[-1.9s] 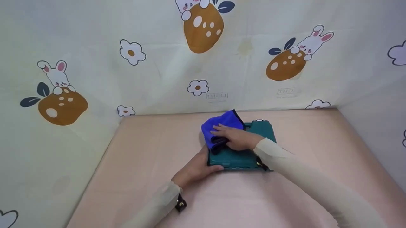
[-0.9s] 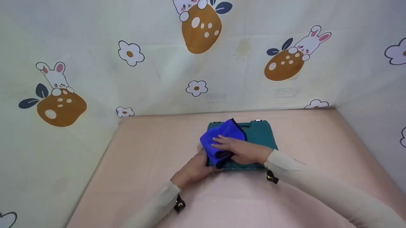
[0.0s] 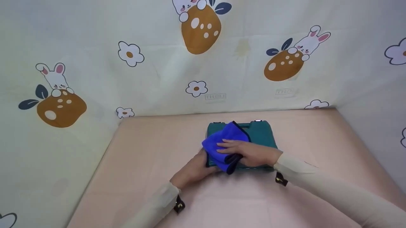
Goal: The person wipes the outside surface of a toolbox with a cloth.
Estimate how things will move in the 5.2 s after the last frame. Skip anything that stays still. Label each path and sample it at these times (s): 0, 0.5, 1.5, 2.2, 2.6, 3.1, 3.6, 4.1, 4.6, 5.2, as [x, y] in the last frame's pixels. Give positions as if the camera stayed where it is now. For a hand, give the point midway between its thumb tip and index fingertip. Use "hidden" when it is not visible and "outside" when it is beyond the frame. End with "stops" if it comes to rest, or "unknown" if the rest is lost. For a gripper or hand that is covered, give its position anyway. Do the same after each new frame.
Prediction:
blue cloth with black trim: [226, 146] [230, 147] [249, 149] [259, 149] [264, 149] [267, 150] [266, 145] [265, 134] [264, 127] [263, 125]
right hand: [227, 156] [231, 156] [252, 158] [264, 158] [269, 158] [273, 159] [271, 153] [266, 141] [264, 135] [263, 127]

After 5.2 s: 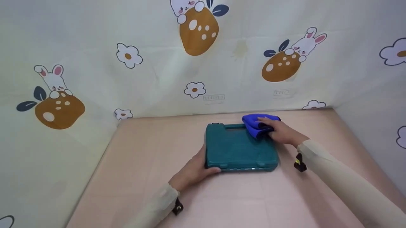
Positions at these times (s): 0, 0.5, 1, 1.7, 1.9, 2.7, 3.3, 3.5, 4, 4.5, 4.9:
blue cloth with black trim: [261, 125] [263, 129] [255, 132] [243, 139] [244, 143] [255, 144] [261, 130] [261, 127] [266, 126] [271, 132] [273, 135]
right hand: [261, 128] [258, 134] [247, 139] [240, 148] [245, 152] [259, 152] [264, 136] [265, 131] [268, 127] [272, 136] [273, 141]

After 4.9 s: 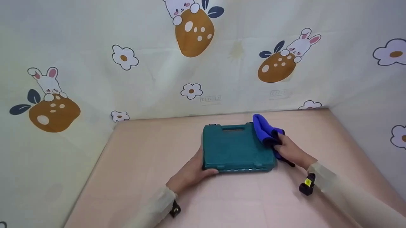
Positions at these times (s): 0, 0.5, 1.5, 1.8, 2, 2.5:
blue cloth with black trim: [270, 136] [272, 140] [277, 150] [279, 154] [281, 158] [289, 159]
right hand: [270, 141] [272, 145] [280, 157] [283, 160] [286, 163] [292, 162]

